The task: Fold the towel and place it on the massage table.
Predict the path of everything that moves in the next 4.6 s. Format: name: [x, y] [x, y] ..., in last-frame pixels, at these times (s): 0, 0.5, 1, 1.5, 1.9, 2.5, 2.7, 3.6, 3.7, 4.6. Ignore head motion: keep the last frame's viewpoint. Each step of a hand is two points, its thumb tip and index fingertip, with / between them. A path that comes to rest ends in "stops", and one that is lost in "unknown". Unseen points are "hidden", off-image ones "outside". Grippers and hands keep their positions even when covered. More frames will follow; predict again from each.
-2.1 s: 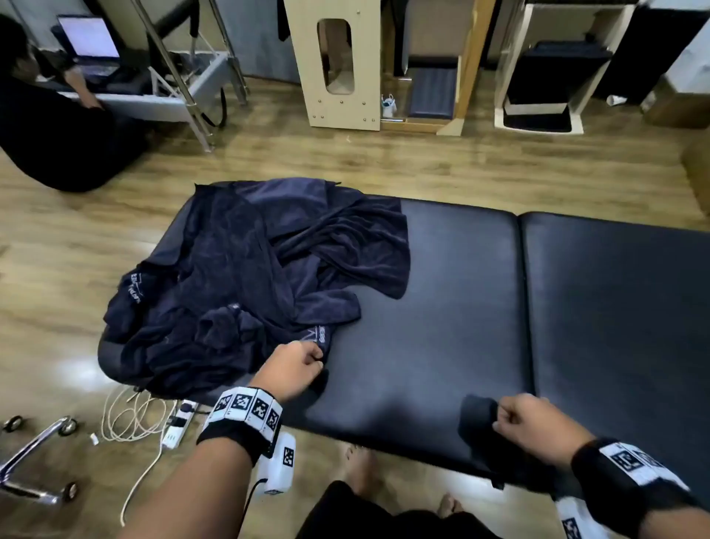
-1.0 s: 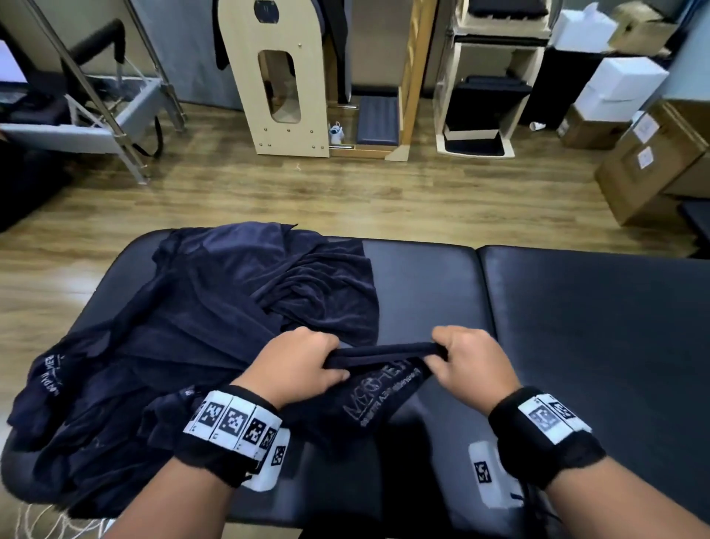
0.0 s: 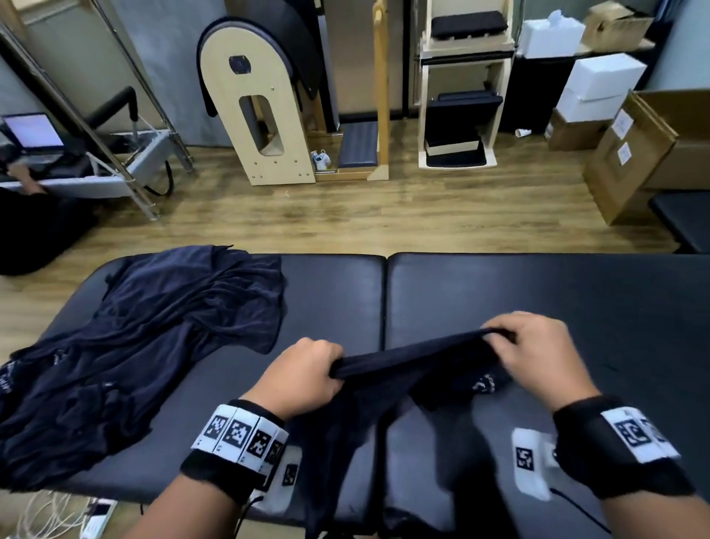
navy towel with white logo: [372, 395] [403, 359] [406, 363] [410, 361] [461, 354] [521, 137] [593, 45] [516, 416] [519, 426] [467, 332]
left hand: [340, 381]/[333, 378] [391, 337]/[399, 326] [391, 331]/[416, 328] [376, 340]/[368, 337] [360, 311]/[376, 309] outside outside [422, 434]/[420, 435] [419, 412]/[419, 417] [386, 276]/[388, 279]
right hand: [479, 341]/[471, 338] [398, 341]/[413, 335] [434, 357]/[428, 310] [493, 332]/[485, 343] [597, 359]/[585, 352] outside outside outside [709, 441]/[690, 447] [509, 258]/[506, 260]

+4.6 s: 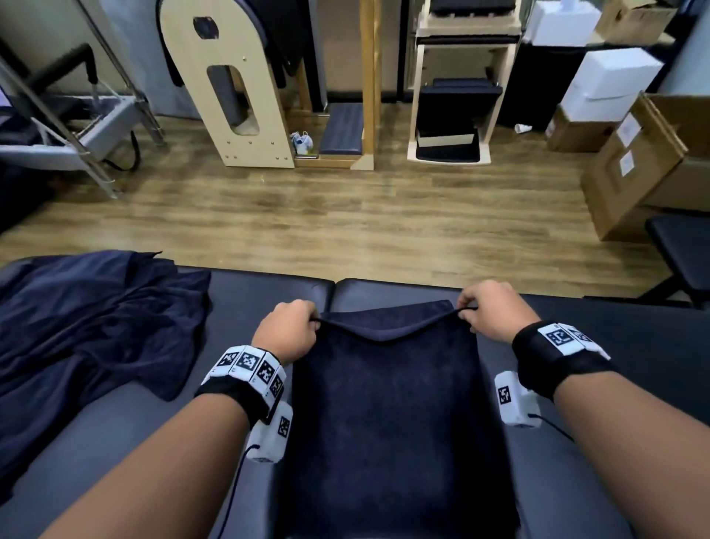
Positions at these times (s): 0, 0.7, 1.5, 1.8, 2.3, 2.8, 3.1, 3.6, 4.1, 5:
navy towel with white logo: [394, 422] [387, 394] [406, 329] [397, 423] [397, 504] [398, 440] [395, 436] [407, 503] [412, 509] [459, 437]
left hand: [312, 326]/[312, 332] [329, 312]/[328, 310] [279, 382]/[289, 384] [298, 493]/[298, 488] [289, 491]/[298, 488] [319, 392]/[324, 376] [316, 422]/[328, 402] outside outside [427, 390]/[421, 369]
right hand: [466, 314]/[462, 317] [469, 311]/[462, 311] [543, 379]/[524, 374] [528, 517]/[519, 520] [538, 523]/[537, 529] [474, 406]/[476, 383] [446, 476]/[445, 443] outside/[419, 517] outside [496, 420]/[509, 412]

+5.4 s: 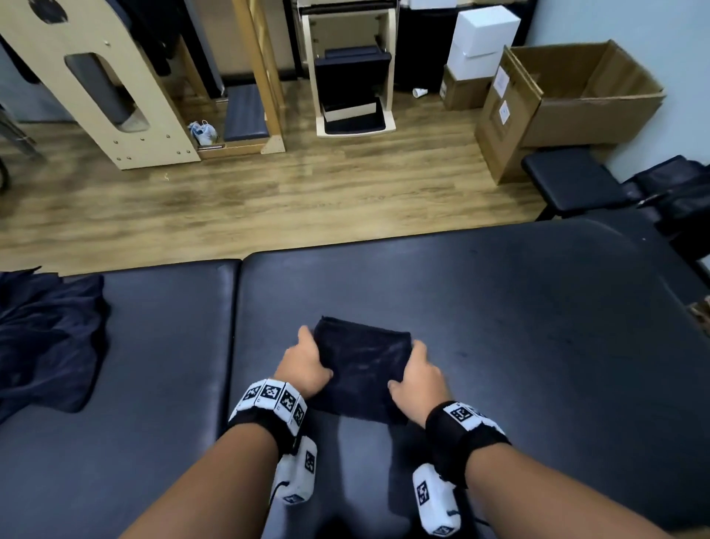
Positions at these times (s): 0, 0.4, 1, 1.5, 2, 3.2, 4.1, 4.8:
navy towel with white logo: [361, 369] [407, 424] [560, 333] [588, 258] stops
left hand: [328, 371]/[314, 341] [389, 420]/[375, 414] [545, 332]/[534, 328] [599, 294]/[586, 271] [552, 380]/[538, 376] outside outside outside
right hand: [396, 381]/[409, 353] [452, 432]/[450, 427] [607, 334]/[612, 340] [649, 278]/[639, 263] [637, 348]/[622, 335] outside outside outside

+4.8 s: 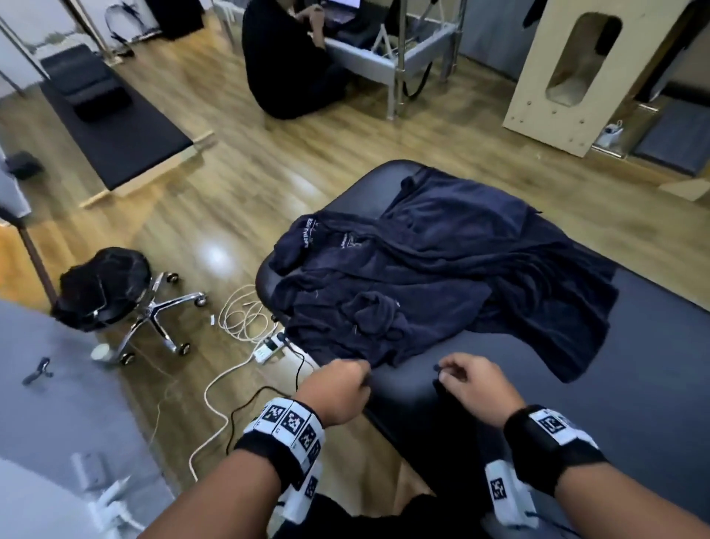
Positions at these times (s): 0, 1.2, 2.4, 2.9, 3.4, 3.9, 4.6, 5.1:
navy towel with white logo: [361, 311] [392, 306] outside outside outside outside outside hidden
left hand: [364, 395]/[364, 385] [416, 280]/[425, 268] outside outside outside unknown
right hand: [444, 384]/[440, 378] [443, 287]/[457, 282] outside outside outside unknown

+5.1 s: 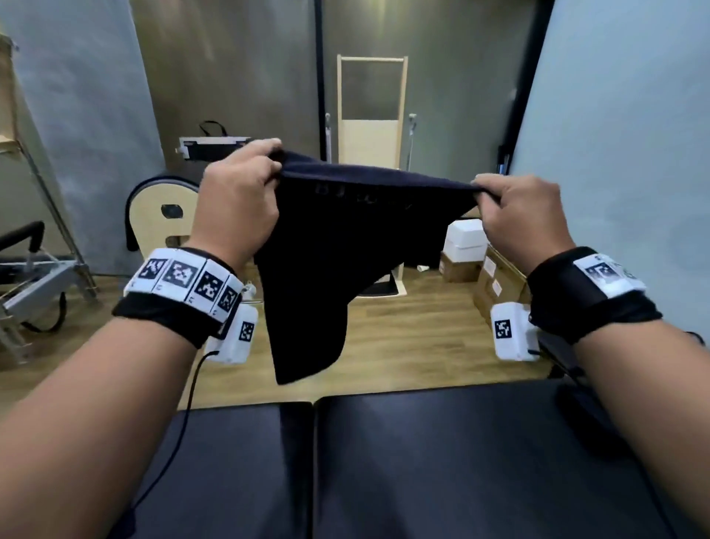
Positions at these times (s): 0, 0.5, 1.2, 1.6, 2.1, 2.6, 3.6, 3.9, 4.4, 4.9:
navy towel with white logo: [338, 244] [403, 449] outside outside [407, 496] [405, 486] [397, 356] [407, 417] outside outside
left hand: [265, 177]/[275, 166] [312, 495]/[323, 490] outside outside [327, 414]/[331, 418] [329, 404]/[330, 405] [325, 341]/[326, 335] [331, 453]/[342, 450] outside [352, 525]/[353, 510]
right hand: [482, 193]/[471, 194] [522, 482]/[525, 494] outside [544, 531]/outside [471, 406]/[466, 406] [443, 397]/[439, 395] [485, 336]/[475, 334] [515, 436]/[502, 433] outside [489, 521]/[485, 504]

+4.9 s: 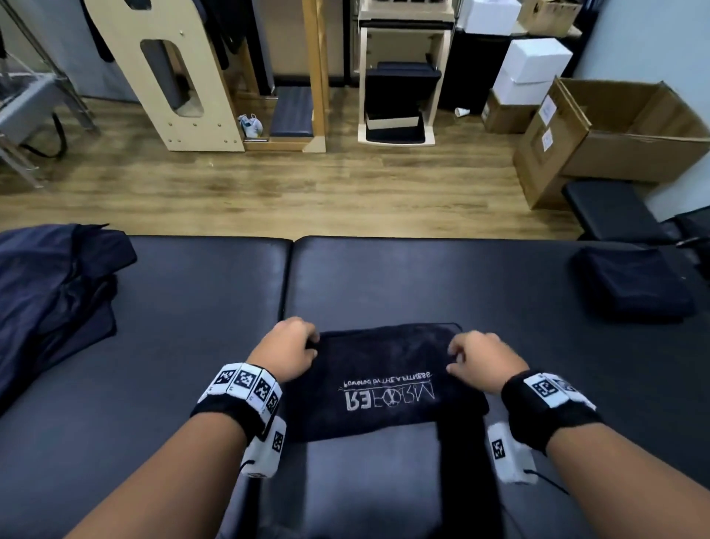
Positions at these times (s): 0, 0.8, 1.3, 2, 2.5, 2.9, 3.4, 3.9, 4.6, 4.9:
navy towel with white logo: [379, 381] [418, 419] [435, 428] [432, 331] [444, 334] [607, 324] outside outside outside hidden
left hand: [311, 351]/[315, 339] [361, 470]/[358, 464] [357, 509]/[366, 487] [392, 309]/[382, 302] [422, 348]/[405, 346] [531, 342]/[516, 285] [661, 263]/[639, 219] [643, 310]/[618, 289] outside outside
right hand: [451, 366]/[453, 350] [416, 438]/[418, 424] [453, 524]/[438, 488] [461, 313]/[475, 302] [457, 348]/[457, 344] [578, 335]/[573, 320] outside outside [632, 497]/[639, 492] outside

